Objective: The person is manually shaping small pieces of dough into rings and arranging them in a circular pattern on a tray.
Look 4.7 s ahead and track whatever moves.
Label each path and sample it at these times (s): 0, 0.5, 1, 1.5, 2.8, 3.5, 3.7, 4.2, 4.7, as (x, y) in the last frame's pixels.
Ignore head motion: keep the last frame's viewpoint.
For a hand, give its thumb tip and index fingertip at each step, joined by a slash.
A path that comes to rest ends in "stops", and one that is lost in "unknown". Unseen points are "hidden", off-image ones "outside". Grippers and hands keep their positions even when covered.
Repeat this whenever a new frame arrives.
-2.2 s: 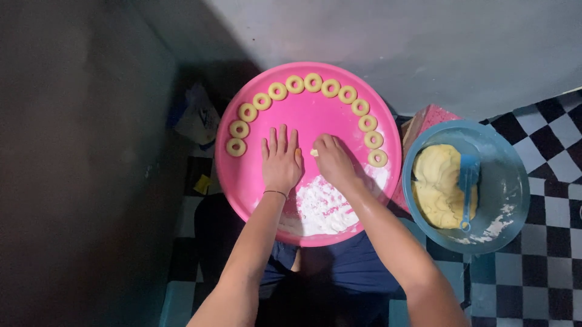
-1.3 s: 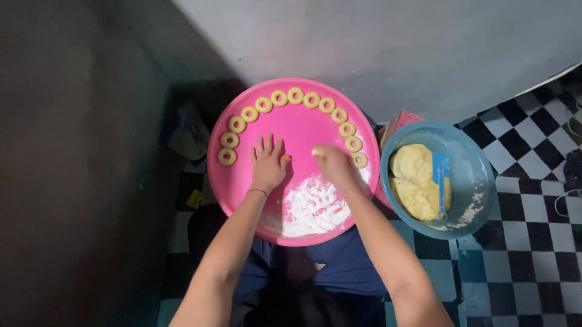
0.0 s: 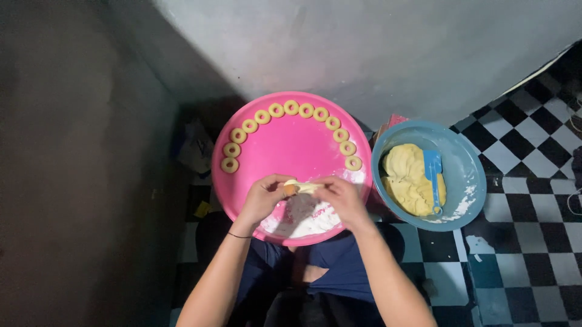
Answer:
small piece of pale yellow dough: (304, 187) (301, 183) (303, 190) (258, 189) (292, 171) (289, 167) (297, 170) (304, 178) hidden
left hand: (292, 189)/(293, 179) (293, 196)/(290, 178) (298, 191)/(297, 178) (250, 168)/(260, 169) (263, 159)/(294, 151) (256, 159)/(285, 150) (263, 161)/(295, 153) (281, 164)/(312, 157) (275, 162)/(306, 152)
right hand: (318, 191)/(316, 181) (310, 185)/(317, 175) (303, 200)/(301, 180) (329, 200)/(332, 188) (299, 204)/(295, 188) (309, 217)/(307, 216) (310, 192)/(304, 179) (304, 169)/(306, 147) (277, 197)/(273, 178)

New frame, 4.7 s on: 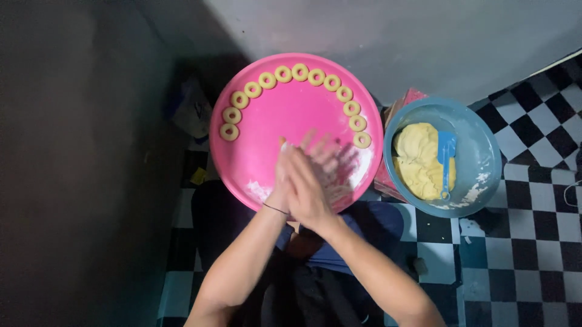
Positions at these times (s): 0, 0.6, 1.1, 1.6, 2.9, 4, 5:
small piece of pale yellow dough: hidden hidden hidden (289, 165) (326, 169) (311, 175) (314, 172)
left hand: (282, 139)/(316, 130) (282, 149)/(312, 143) (264, 138)/(302, 126) (282, 143)/(297, 144) (302, 154)/(316, 137) (316, 177)/(314, 163) (304, 179)/(305, 166)
right hand: (282, 177)/(280, 157) (298, 162)/(304, 145) (283, 196)/(279, 177) (328, 169)/(337, 171) (321, 179)/(331, 154) (309, 188)/(312, 164) (329, 174)/(325, 163)

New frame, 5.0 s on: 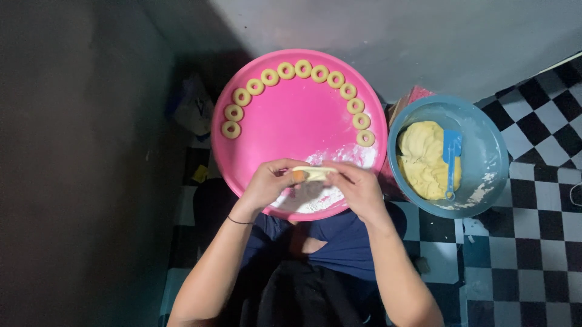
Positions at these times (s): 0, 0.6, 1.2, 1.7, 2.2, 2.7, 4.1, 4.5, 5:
left hand: (303, 178)/(305, 165) (300, 176)/(296, 160) (310, 181)/(309, 166) (304, 181)/(306, 167) (294, 180)/(297, 167) (299, 178)/(304, 170) (310, 187)/(309, 171) (298, 180)/(300, 167) (295, 187)/(297, 161)
right hand: (329, 174)/(325, 163) (326, 176)/(329, 162) (317, 179)/(313, 167) (319, 182)/(316, 171) (341, 174)/(339, 165) (307, 191)/(317, 176) (314, 191)/(316, 168) (330, 187)/(324, 178) (338, 168)/(346, 157)

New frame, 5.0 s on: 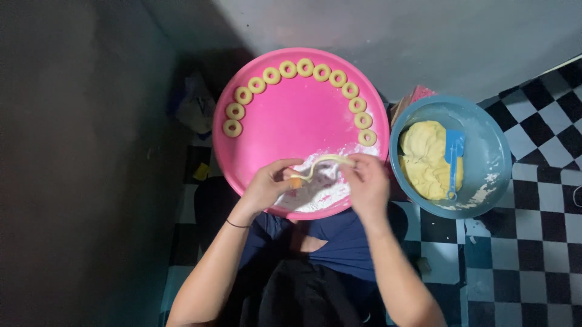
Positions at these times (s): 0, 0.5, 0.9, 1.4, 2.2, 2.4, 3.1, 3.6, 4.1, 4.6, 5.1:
small piece of pale yellow dough: (320, 163) (308, 177) (315, 175) (316, 174) (316, 180) (313, 178) (317, 180) (313, 176) (326, 167) (314, 179) (316, 178)
left hand: (298, 186)/(299, 160) (311, 186)/(310, 158) (310, 185)/(309, 169) (295, 178)/(294, 163) (310, 181)/(312, 167) (310, 185)/(311, 164) (311, 186)/(314, 173) (288, 166)/(298, 164) (303, 186)/(305, 160) (312, 190)/(317, 171) (314, 188)/(315, 171)
right hand: (341, 168)/(349, 157) (317, 189)/(316, 172) (326, 182)/(325, 170) (346, 179)/(343, 165) (321, 184)/(322, 173) (316, 189)/(318, 171) (326, 185)/(322, 172) (335, 186)/(330, 175) (340, 169)/(350, 161) (326, 184)/(324, 167) (321, 188)/(320, 175)

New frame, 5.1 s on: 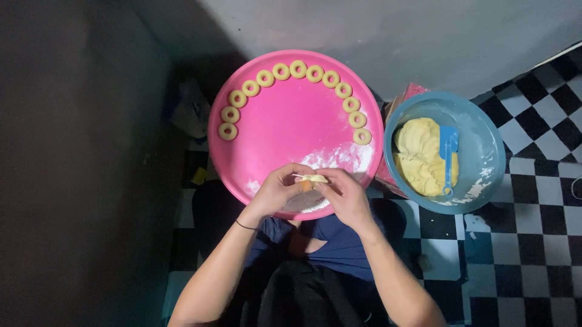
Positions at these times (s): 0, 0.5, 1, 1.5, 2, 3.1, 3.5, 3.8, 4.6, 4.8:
left hand: (311, 188)/(313, 171) (310, 186)/(312, 172) (306, 184)/(306, 169) (281, 174)/(282, 159) (305, 193)/(307, 170) (303, 188)/(304, 173) (301, 184)/(303, 169) (294, 177)/(294, 162) (303, 189)/(306, 167) (304, 181)/(304, 162)
right hand: (318, 188)/(317, 174) (321, 183)/(319, 170) (323, 180)/(321, 170) (335, 191)/(331, 181) (314, 182)/(314, 163) (315, 185)/(313, 172) (321, 180)/(317, 170) (324, 187)/(324, 175) (311, 185)/(312, 163) (313, 184)/(312, 170)

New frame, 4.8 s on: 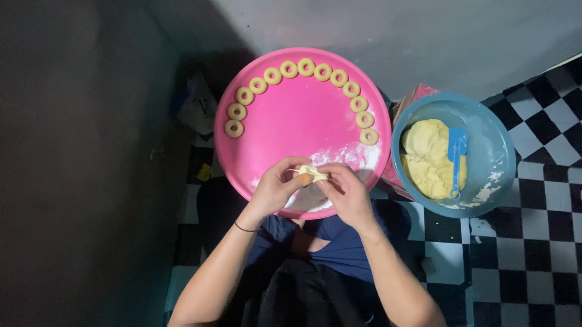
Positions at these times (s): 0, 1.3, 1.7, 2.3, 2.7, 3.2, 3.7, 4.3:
small piece of pale yellow dough: (311, 174) (304, 173) (313, 177) (288, 177) (284, 196) (302, 190) (300, 192) (296, 194)
left hand: (308, 180)/(309, 161) (300, 183)/(303, 161) (307, 183)/(309, 169) (279, 149)/(290, 146) (251, 145)/(284, 127) (284, 165)/(320, 162) (309, 174)/(322, 153) (277, 154)/(315, 151)
right hand: (317, 183)/(317, 169) (310, 183)/(308, 178) (316, 184)/(316, 166) (318, 177)/(318, 155) (267, 204)/(273, 159) (299, 169)/(302, 143) (287, 182)/(291, 149) (291, 187)/(289, 161)

